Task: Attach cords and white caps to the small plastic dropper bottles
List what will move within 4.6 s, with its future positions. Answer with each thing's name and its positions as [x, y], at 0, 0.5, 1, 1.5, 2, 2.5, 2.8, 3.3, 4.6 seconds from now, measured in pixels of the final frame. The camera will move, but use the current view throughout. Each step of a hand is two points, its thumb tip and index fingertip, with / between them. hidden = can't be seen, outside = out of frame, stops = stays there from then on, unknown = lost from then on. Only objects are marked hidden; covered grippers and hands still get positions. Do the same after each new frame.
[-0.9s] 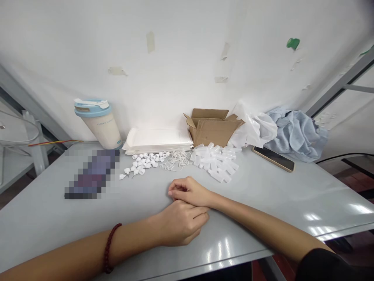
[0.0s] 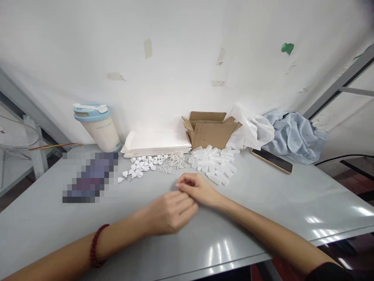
small translucent dropper bottle: hidden hidden hidden [201, 171] [184, 195] [181, 193] [181, 194] [180, 194] [181, 202]
thin white cord with plug: hidden hidden [172, 177] [172, 192] [177, 186] [177, 182] [176, 181] [171, 183] [179, 178]
left hand: [190, 211]/[194, 214] [170, 169]/[167, 173] [168, 171]/[165, 175] [174, 187]/[172, 188] [174, 188]/[175, 188] [178, 189]/[178, 193] [176, 190]/[177, 195] [179, 193]/[180, 193] [180, 206]/[188, 190]
right hand: [177, 185]/[179, 190] [211, 160]/[206, 158] [206, 166]/[200, 162] [196, 174]/[193, 168] [180, 199]/[176, 192] [182, 200]/[175, 191] [183, 200]/[176, 192] [183, 199]/[176, 191] [181, 192]/[179, 189]

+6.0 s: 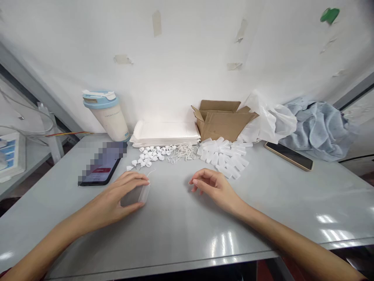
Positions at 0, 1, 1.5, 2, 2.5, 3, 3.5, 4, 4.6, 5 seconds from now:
small translucent dropper bottle: hidden hidden hidden hidden hidden hidden [215, 146] [188, 184] [191, 180] [190, 180]
thin white cord with plug: hidden hidden hidden hidden hidden [168, 158] [165, 173] [176, 178] [178, 170] [179, 165]
left hand: [142, 201]/[150, 185] [149, 198]/[154, 178] [163, 163]/[171, 162] [164, 165]/[169, 166] [164, 164]/[166, 157] [168, 162]/[165, 156] [165, 157]/[162, 156] [180, 178]/[182, 179] [180, 181]/[186, 181] [182, 177]/[181, 180]
right hand: [193, 181]/[192, 184] [198, 175]/[197, 179] [216, 158]/[212, 158] [213, 162]/[210, 158] [211, 160]/[208, 153] [215, 156]/[207, 148] [218, 152]/[208, 145] [190, 190]/[184, 181] [193, 185]/[184, 175] [192, 187]/[185, 175]

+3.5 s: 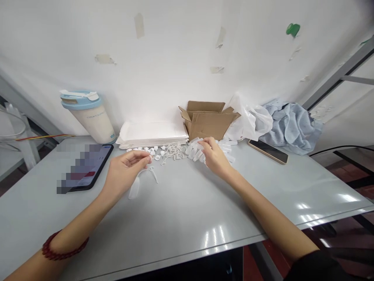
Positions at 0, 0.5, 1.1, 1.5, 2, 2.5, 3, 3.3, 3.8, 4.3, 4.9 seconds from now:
small translucent dropper bottle: [202, 145] [175, 181] [177, 177] [177, 177] [176, 179] [177, 179] [149, 182] [141, 186] [141, 187] [140, 187] hidden
thin white cord with plug: [153, 173] [163, 176] [165, 169] [166, 164] [168, 166] [172, 170] [156, 171] [147, 171] [147, 173] [146, 171] hidden
left hand: [153, 157]/[150, 156] [167, 176]/[169, 177] [167, 179]/[173, 179] [169, 175]/[168, 179] [172, 177]/[172, 180] [176, 187]/[179, 176] [154, 191]/[153, 174] [145, 196]/[145, 178] [143, 197]/[146, 180] [139, 196]/[146, 180] [160, 174]/[169, 165]
right hand: [206, 150]/[196, 144] [177, 187]/[171, 179] [180, 183]/[171, 173] [180, 184]/[172, 174] [179, 186]/[172, 174] [178, 181]/[176, 173] [163, 195]/[156, 184] [153, 202]/[151, 186] [178, 185]/[177, 178] [179, 186]/[177, 175] [180, 185]/[176, 175]

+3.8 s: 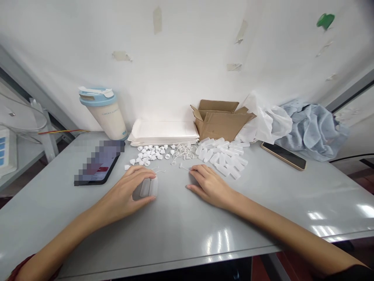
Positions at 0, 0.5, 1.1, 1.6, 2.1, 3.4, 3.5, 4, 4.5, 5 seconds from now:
small translucent dropper bottle: hidden hidden hidden hidden [216, 170] [198, 191] [198, 191] [197, 187] [194, 191] [181, 190]
thin white cord with plug: hidden hidden [181, 168] [185, 180] [173, 186] [177, 186] [177, 186] [191, 167] [190, 167] [179, 167]
left hand: [153, 195]/[156, 179] [150, 194]/[156, 179] [171, 174]/[180, 165] [178, 177]/[181, 181] [181, 180]/[184, 182] [192, 189]/[190, 189] [193, 190]/[191, 190] [193, 193]/[196, 181] [192, 195]/[198, 184] [182, 196]/[183, 181]
right hand: [188, 186]/[187, 178] [189, 186]/[186, 176] [191, 187]/[186, 175] [208, 169]/[207, 168] [217, 173]/[219, 172] [193, 197]/[188, 185] [193, 198]/[185, 186] [196, 180]/[193, 178] [192, 185]/[189, 182] [189, 199]/[181, 183]

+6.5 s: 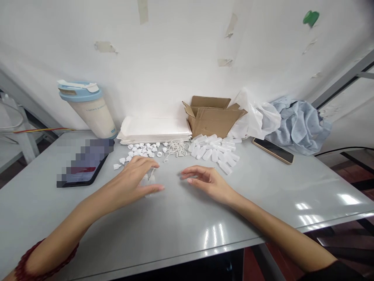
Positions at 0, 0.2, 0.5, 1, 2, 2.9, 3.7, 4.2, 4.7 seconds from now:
small translucent dropper bottle: hidden hidden hidden hidden [185, 178] [186, 179] [185, 180] [164, 181] [156, 184]
thin white cord with plug: hidden hidden hidden [172, 164] [173, 165] [179, 164] [180, 163] [167, 166] [160, 168]
left hand: [162, 186]/[160, 170] [170, 173]/[168, 167] [171, 172]/[170, 169] [166, 164]/[167, 164] [174, 176]/[175, 174] [174, 182]/[183, 176] [185, 190]/[190, 176] [166, 189]/[168, 172] [154, 192]/[160, 178]
right hand: [187, 180]/[182, 175] [199, 165]/[193, 159] [216, 155]/[206, 150] [212, 159]/[201, 159] [186, 186]/[189, 180] [185, 187]/[180, 172] [184, 185]/[184, 174] [188, 176]/[187, 171] [188, 174]/[189, 171]

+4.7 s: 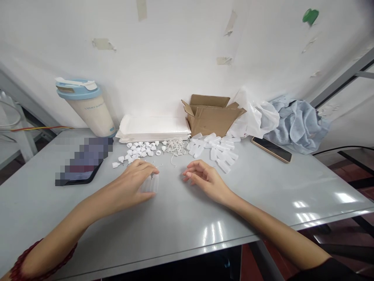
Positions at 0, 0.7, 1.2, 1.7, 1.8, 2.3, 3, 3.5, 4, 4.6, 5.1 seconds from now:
small translucent dropper bottle: hidden hidden hidden [199, 158] [199, 159] [189, 173] [183, 179] [185, 181] [185, 183] stops
thin white cord with plug: [172, 161] [172, 161] [171, 165] [166, 172] [167, 171] [180, 176] [176, 167] [175, 169] [171, 171] [172, 169] [180, 165]
left hand: [152, 190]/[159, 177] [167, 176]/[174, 169] [173, 184]/[180, 185] [160, 168]/[165, 169] [162, 171]/[165, 172] [177, 175]/[175, 174] [178, 176]/[177, 176] [180, 179]/[179, 180] [181, 182]/[181, 179] [180, 181]/[182, 184] [186, 195]/[191, 184]
right hand: [187, 173]/[187, 170] [204, 158]/[192, 153] [206, 161]/[196, 159] [208, 158]/[198, 159] [207, 157]/[197, 159] [189, 178]/[182, 171] [183, 187]/[178, 174] [184, 187]/[178, 176] [183, 189]/[178, 178] [180, 192]/[178, 179] [181, 184]/[186, 182]

